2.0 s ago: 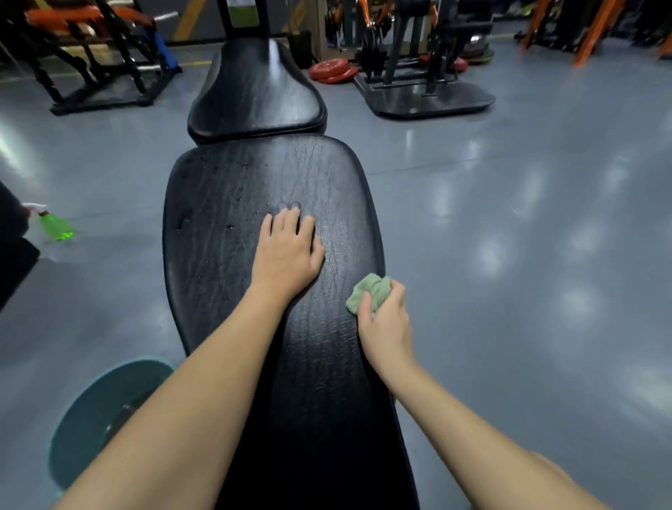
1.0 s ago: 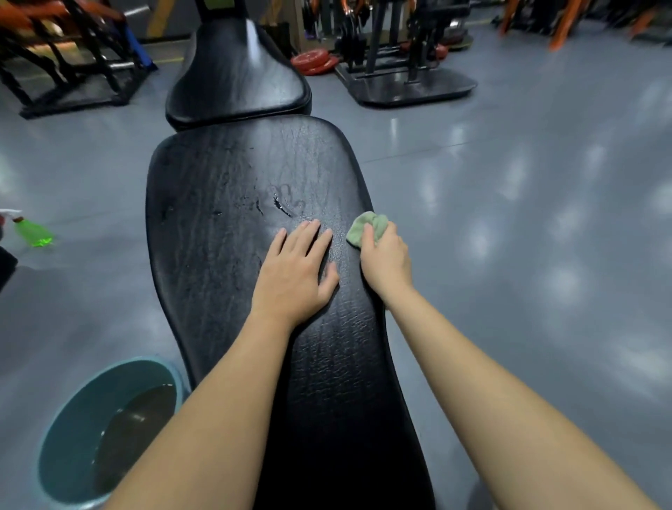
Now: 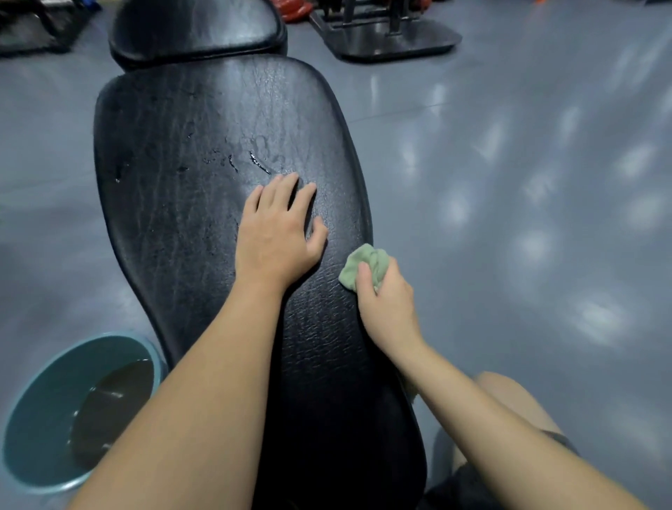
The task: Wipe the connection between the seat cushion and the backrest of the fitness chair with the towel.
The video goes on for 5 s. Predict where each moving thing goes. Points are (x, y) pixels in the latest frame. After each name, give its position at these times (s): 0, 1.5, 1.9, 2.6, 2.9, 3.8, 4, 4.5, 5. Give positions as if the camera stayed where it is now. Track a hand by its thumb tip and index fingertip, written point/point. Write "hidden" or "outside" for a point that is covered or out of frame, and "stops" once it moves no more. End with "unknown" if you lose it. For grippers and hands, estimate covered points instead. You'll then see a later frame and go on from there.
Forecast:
light green towel: (364, 266) (370, 308) (396, 380) (343, 172) (318, 93) (337, 138) (344, 153) (365, 295) (362, 264)
left hand: (314, 217)/(304, 185) (316, 218)/(303, 183) (317, 219)/(303, 184) (314, 219)/(305, 186) (315, 221)/(307, 188) (314, 220)/(306, 190) (315, 220)/(306, 189) (311, 223)/(302, 194) (295, 306)/(280, 262)
right hand: (364, 267)/(368, 267) (370, 309)/(372, 306) (393, 379)/(392, 376) (346, 167)/(359, 162) (321, 85)/(334, 93) (339, 137)/(352, 147) (345, 153)/(356, 164) (362, 297)/(371, 303) (365, 262)/(375, 277)

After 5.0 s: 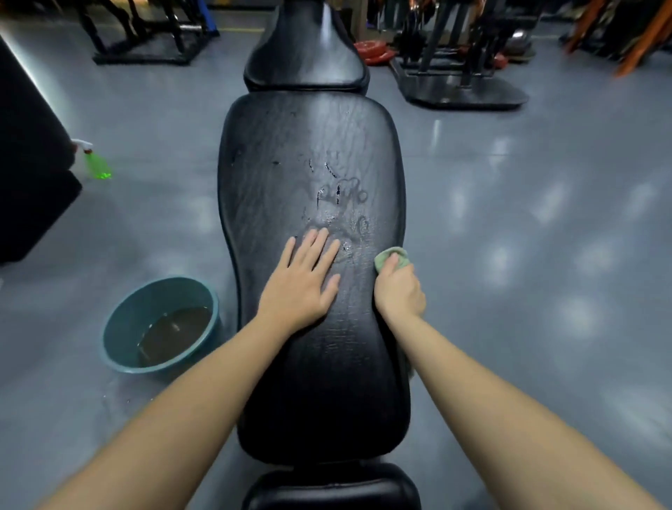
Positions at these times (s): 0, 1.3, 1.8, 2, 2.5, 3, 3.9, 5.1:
light green towel: (391, 259) (393, 305) (408, 379) (418, 337) (403, 399) (408, 378) (388, 397) (404, 395)
right hand: (393, 256)/(399, 273) (391, 304)/(393, 312) (408, 367)/(394, 387) (416, 333)/(402, 352) (411, 388)/(396, 404) (414, 374)/(404, 378) (379, 395)/(422, 400) (403, 392)/(412, 398)

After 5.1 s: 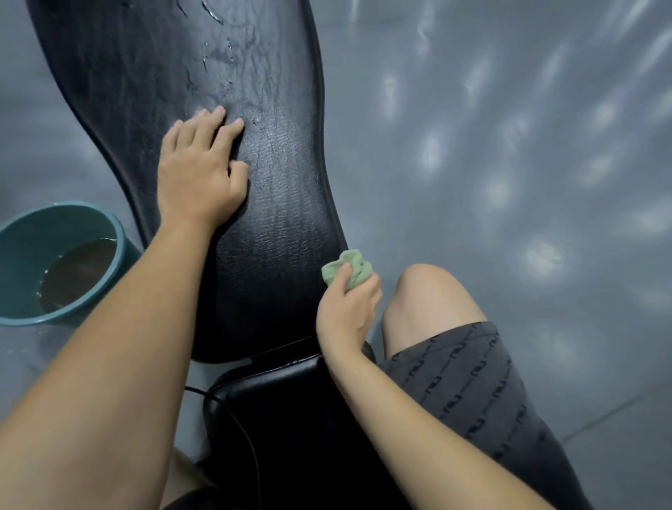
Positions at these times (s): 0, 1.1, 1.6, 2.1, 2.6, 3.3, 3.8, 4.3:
light green towel: (349, 269) (319, 202) (297, 36) (315, 178) (343, 263) (332, 246) (334, 227) (312, 76)
right hand: (346, 266)/(357, 271) (313, 199)/(342, 198) (294, 27)/(332, 26) (304, 179)/(330, 177) (337, 263)/(356, 277) (326, 248)/(353, 241) (335, 218)/(348, 234) (316, 65)/(332, 87)

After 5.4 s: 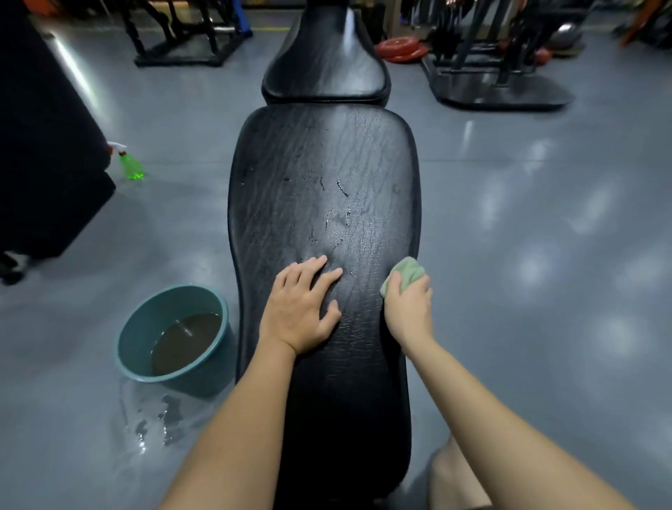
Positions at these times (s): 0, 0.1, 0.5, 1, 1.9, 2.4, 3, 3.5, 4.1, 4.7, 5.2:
light green towel: (404, 276) (396, 309) (401, 376) (410, 431) (402, 428) (409, 285) (437, 187) (423, 124) (366, 94) (282, 134) (245, 135)
left hand: (332, 303)/(332, 272) (331, 303)/(332, 273) (327, 299)/(331, 273) (325, 302)/(329, 271) (325, 300)/(329, 271) (323, 300)/(329, 272) (324, 301)/(329, 282) (324, 187)/(319, 186) (322, 187)/(314, 182) (305, 182)/(284, 161) (253, 139)/(234, 144)
right hand: (397, 274)/(409, 282) (389, 308)/(402, 316) (395, 380)/(393, 390) (409, 418)/(401, 430) (392, 422)/(424, 436) (389, 272)/(412, 287) (410, 170)/(416, 167) (390, 121)/(393, 102) (334, 106)/(322, 85) (284, 126)/(297, 127) (278, 155)/(258, 140)

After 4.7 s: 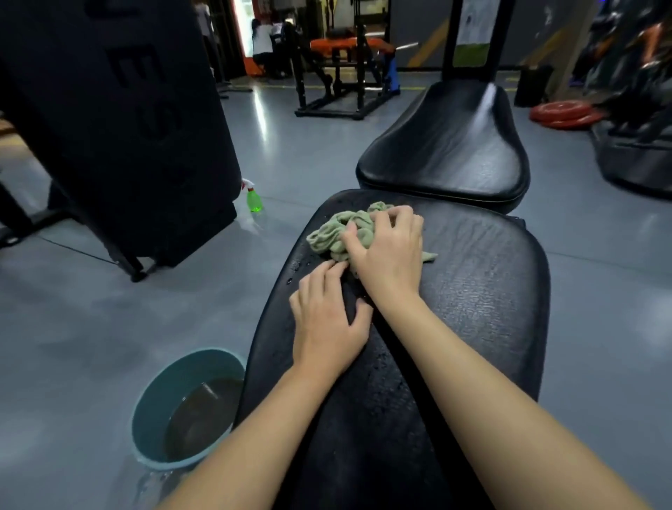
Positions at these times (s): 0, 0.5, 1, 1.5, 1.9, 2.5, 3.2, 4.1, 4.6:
light green towel: (352, 232) (306, 227) (332, 206) (362, 180) (353, 186) (354, 182) (312, 215) (326, 199) (313, 206)
left hand: (360, 302)/(343, 266) (312, 234)/(295, 232) (328, 229)/(336, 190) (359, 183)/(354, 178) (357, 196)/(346, 199) (349, 176)/(346, 186) (354, 180)/(348, 183) (326, 223)/(322, 217) (334, 221)/(320, 225)
right hand: (355, 225)/(374, 224) (336, 260)/(320, 235) (358, 250)/(368, 231) (360, 251)/(374, 232) (360, 249)/(375, 232) stops

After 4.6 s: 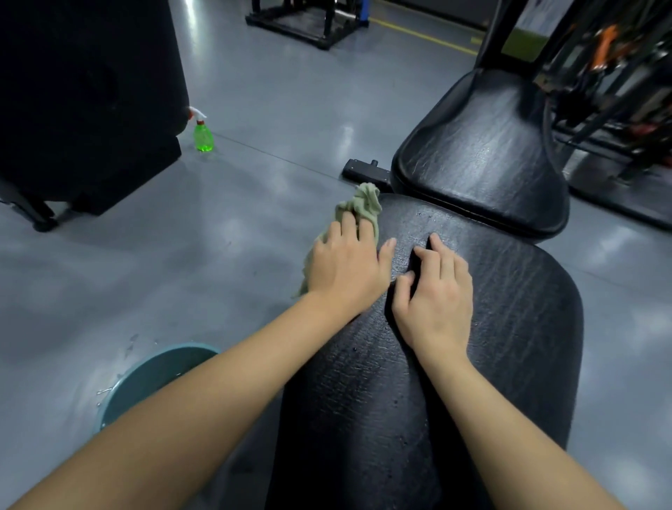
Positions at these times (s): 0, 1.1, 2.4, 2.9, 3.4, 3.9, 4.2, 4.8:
light green towel: (355, 213) (363, 221) (358, 245) (379, 217) (337, 281) (350, 243) (356, 232) (327, 304)
left hand: (384, 240)/(357, 236) (382, 252)/(357, 224) (352, 298)/(347, 262) (389, 235)/(371, 220) (354, 322)/(324, 300) (361, 268)/(349, 243) (366, 260)/(358, 236) (343, 362)/(330, 306)

